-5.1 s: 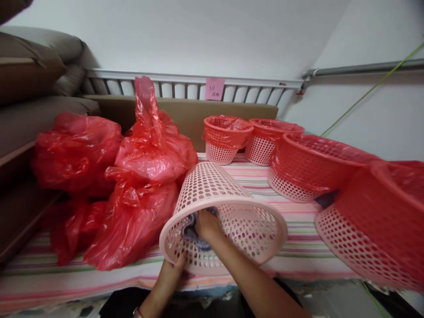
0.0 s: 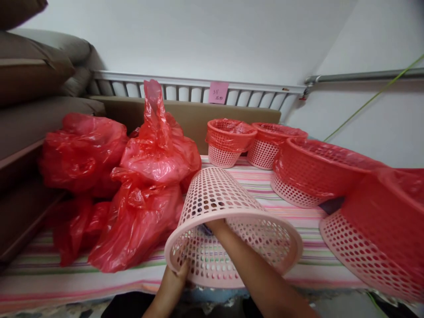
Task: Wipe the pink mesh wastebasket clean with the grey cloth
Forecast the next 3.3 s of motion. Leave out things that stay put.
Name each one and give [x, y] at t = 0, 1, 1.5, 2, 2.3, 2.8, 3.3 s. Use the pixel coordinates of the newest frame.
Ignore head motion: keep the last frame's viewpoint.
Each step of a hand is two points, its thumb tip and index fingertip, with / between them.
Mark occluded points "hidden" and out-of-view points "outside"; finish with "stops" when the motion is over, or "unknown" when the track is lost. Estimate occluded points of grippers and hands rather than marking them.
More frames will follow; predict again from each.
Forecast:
grey cloth: [205, 229] [207, 226] [212, 222] [199, 252] [199, 258] [205, 249] [210, 240]
right hand: [202, 208]/[201, 203] [215, 232]/[215, 210] [207, 199]/[207, 195] [204, 251]/[199, 239] [208, 269]/[201, 255] unknown

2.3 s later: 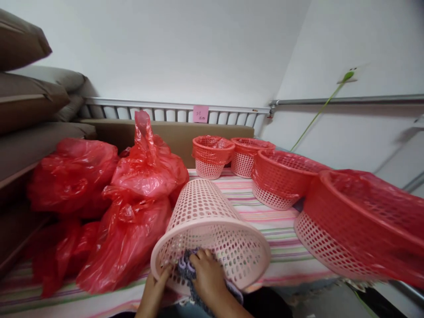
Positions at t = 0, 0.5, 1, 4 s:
grey cloth: [189, 268] [194, 258] [199, 249] [201, 257]
left hand: [174, 261]/[171, 251] [175, 266]/[174, 253] [179, 267]/[177, 254] [185, 271]/[179, 263]

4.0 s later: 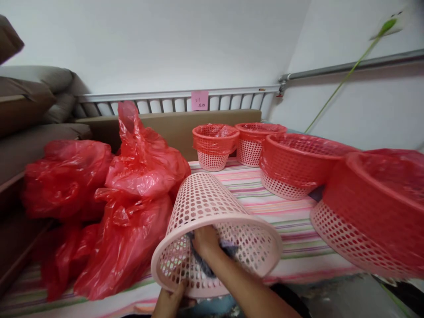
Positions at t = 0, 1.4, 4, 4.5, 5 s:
pink mesh wastebasket: [212, 231] [214, 228] [252, 295] [250, 278] [237, 278]
grey cloth: [205, 256] [204, 247] hidden outside outside
left hand: [187, 274]/[183, 261] [189, 270]/[181, 256] [193, 309]/[202, 264] [196, 295]/[210, 265] [189, 306]/[192, 274]

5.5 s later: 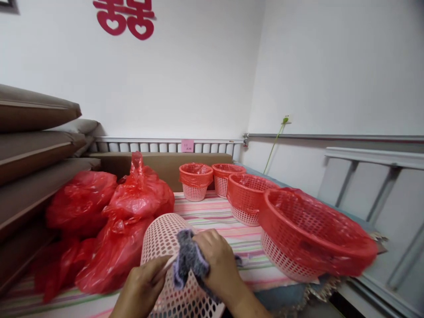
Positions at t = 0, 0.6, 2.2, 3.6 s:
pink mesh wastebasket: [174, 265] [163, 273] hidden [160, 280]
grey cloth: [191, 260] [171, 261] [181, 237] [211, 266]
right hand: [199, 254]/[194, 249] [179, 253]/[174, 253] [190, 227]/[183, 227] [210, 241]/[210, 238]

